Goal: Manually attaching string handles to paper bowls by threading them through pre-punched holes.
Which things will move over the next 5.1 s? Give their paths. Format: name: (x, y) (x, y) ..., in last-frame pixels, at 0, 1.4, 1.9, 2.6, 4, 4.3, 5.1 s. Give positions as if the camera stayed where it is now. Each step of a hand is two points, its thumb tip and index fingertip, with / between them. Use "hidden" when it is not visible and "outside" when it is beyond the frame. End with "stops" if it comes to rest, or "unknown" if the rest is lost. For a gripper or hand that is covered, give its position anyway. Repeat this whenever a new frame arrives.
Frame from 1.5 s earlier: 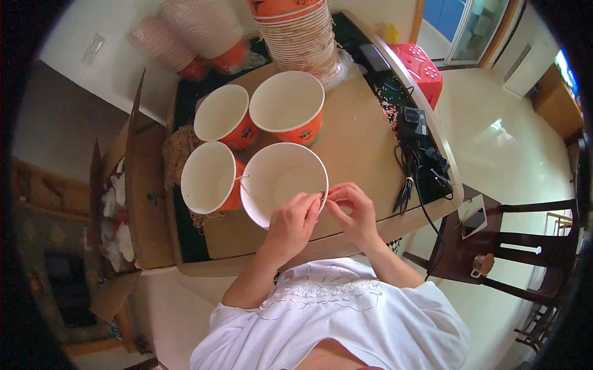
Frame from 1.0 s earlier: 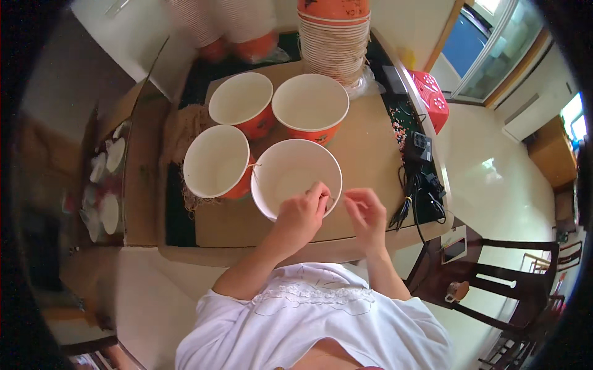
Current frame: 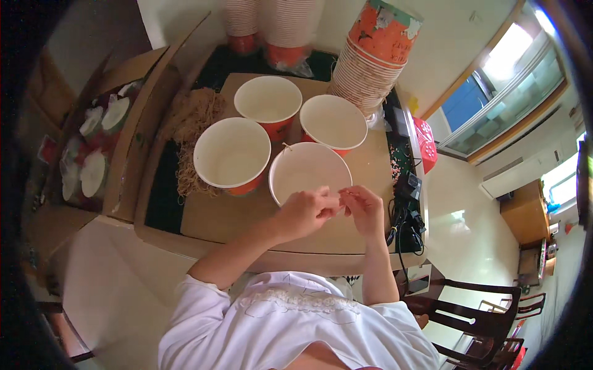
orange paper bowl: (310, 173) (307, 174) (303, 177) (300, 180) (305, 177) (302, 175) (298, 179)
piece of tan twine: (340, 200) (336, 202) (335, 198) (324, 207) (328, 202) (324, 203) (339, 211)
left hand: (329, 212)/(331, 210) (330, 198)/(329, 207) (329, 194)/(332, 202) (325, 210)/(321, 207) (323, 197)/(322, 195) (320, 194)/(317, 194) (337, 200)/(334, 199)
right hand: (344, 196)/(340, 195) (337, 206)/(339, 203) (335, 208)/(337, 197) (330, 207)/(333, 206) (328, 208)/(331, 207) (328, 210)/(331, 210) (342, 214)/(345, 210)

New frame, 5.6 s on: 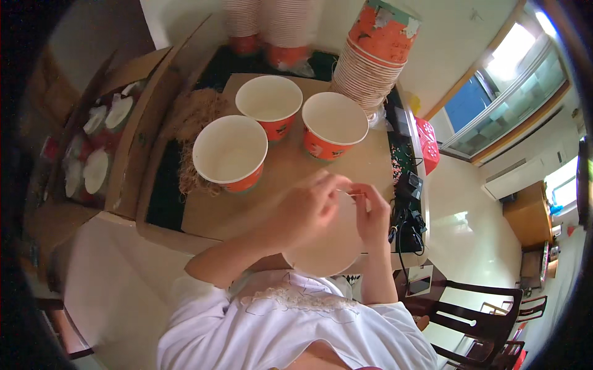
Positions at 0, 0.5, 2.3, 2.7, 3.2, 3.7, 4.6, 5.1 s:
orange paper bowl: (324, 240) (308, 224) outside (393, 19) (383, 29) stops
orange paper bowl: (230, 152) (230, 152) (230, 152) (230, 152) (230, 152) (271, 167) (301, 168) (301, 168)
piece of tan twine: (352, 195) (264, 219) hidden hidden hidden hidden hidden hidden
piece of tan twine: hidden hidden hidden hidden hidden hidden (163, 83) (253, 161)
left hand: (338, 200)/(342, 193) (284, 189)/(284, 192) outside (381, 20)/outside (297, 92)/(297, 63) (257, 210)/(254, 203) (161, 99)/(162, 97) (246, 164)/(243, 159)
right hand: (354, 198)/(352, 187) (352, 196)/(346, 197) (437, 5)/outside (416, 47)/(424, 30) (365, 118)/(371, 101) (301, 197)/(292, 192) (317, 222)/(311, 219) (257, 173)/(255, 166)

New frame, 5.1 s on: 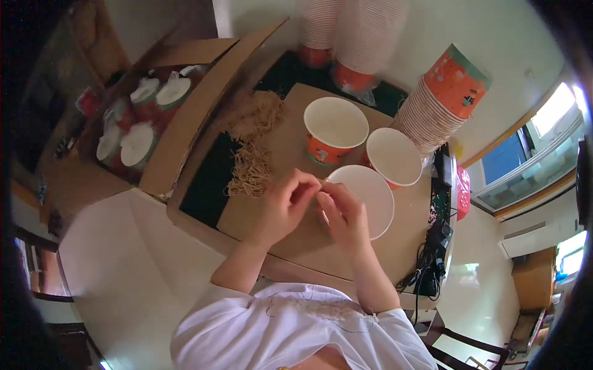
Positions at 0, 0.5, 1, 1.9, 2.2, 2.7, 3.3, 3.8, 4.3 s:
orange paper bowl: (367, 199) (367, 199) (367, 199) (367, 199) (367, 199) (339, 207) (340, 197) (356, 202) (356, 203)
piece of tan twine: (321, 185) (340, 211) (349, 239) (358, 244) (342, 256) (343, 255) (342, 258) (358, 256) (359, 253)
left hand: (314, 187)/(312, 181) (278, 190)/(277, 183) (350, 249)/(363, 220) (354, 242)/(351, 244) (328, 207)/(339, 201) (337, 236)/(332, 228) (349, 232)/(357, 221) (365, 252)/(372, 240) (367, 240)/(359, 239)
right hand: (321, 198)/(319, 190) (410, 193)/(393, 193) (359, 246)/(354, 245) (359, 250)/(361, 245) (367, 245)/(369, 244) (370, 244)/(371, 244) (360, 234)/(363, 230) (371, 244)/(366, 244) (360, 246)/(365, 246)

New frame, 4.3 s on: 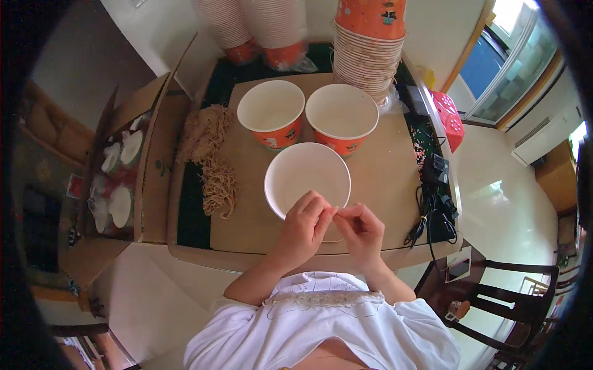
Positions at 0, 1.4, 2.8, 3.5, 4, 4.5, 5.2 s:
piece of tan twine: (334, 227) (327, 240) (319, 245) (336, 245) (336, 246) (333, 247) (340, 211)
left hand: (335, 211)/(325, 213) (327, 210)/(329, 188) (334, 189)/(333, 190) (340, 204)/(344, 199) (329, 195)/(332, 192) (338, 205)/(339, 203) (329, 200)/(329, 198)
right hand: (335, 219)/(339, 217) (339, 195)/(343, 191) (355, 209)/(356, 202) (357, 206)/(354, 202) (353, 213)/(351, 209) (356, 200)/(351, 204) (355, 205)/(354, 204)

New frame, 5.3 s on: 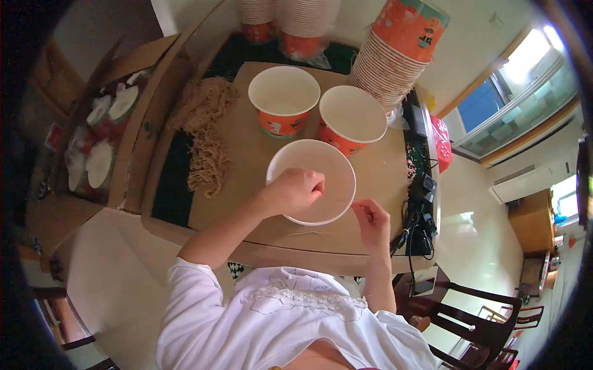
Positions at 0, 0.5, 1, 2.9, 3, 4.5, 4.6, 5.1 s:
orange paper bowl: (313, 172) (315, 188) (287, 197) (307, 166) (305, 166) (297, 168) stops
piece of tan twine: (334, 204) (339, 199) (335, 223) (335, 192) (333, 192) (329, 199) (329, 199) (330, 193)
left hand: (319, 194)/(318, 191) (323, 196)/(318, 194) (336, 212)/(333, 211) (328, 207)/(323, 203) (328, 206)/(323, 203) (330, 189)/(327, 197) stops
right hand: (354, 207)/(353, 206) (360, 219)/(360, 217) (333, 241)/(333, 236) (337, 192)/(337, 189) (337, 191)/(338, 189) (337, 198)/(337, 199) (338, 197)/(339, 198) (334, 200)/(336, 192)

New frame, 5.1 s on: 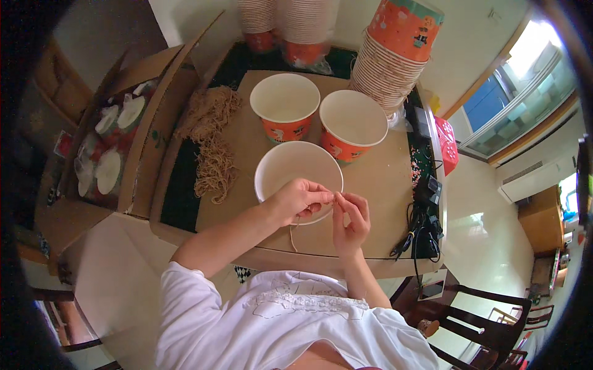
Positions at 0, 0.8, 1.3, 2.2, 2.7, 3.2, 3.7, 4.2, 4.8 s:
orange paper bowl: (298, 173) (299, 174) (298, 174) (296, 173) (293, 172) (284, 170) (280, 171) (285, 176) (291, 178)
piece of tan twine: (333, 197) (334, 200) (333, 202) (330, 201) (329, 194) (323, 177) (336, 171) (333, 193) (344, 195)
left hand: (332, 195)/(331, 201) (331, 194)/(330, 202) (331, 195)/(330, 201) (325, 199)/(325, 197) (319, 202)/(318, 198) (321, 194)/(322, 185) (320, 192)/(319, 189) (320, 200)/(320, 196) (325, 206)/(326, 202)
right hand: (337, 204)/(338, 196) (338, 203)/(340, 202) (337, 205)/(340, 202) (340, 199)/(342, 192) (338, 190)/(339, 187) (333, 171)/(332, 167) (347, 165)/(347, 153) (344, 197)/(342, 191) (359, 195)/(361, 195)

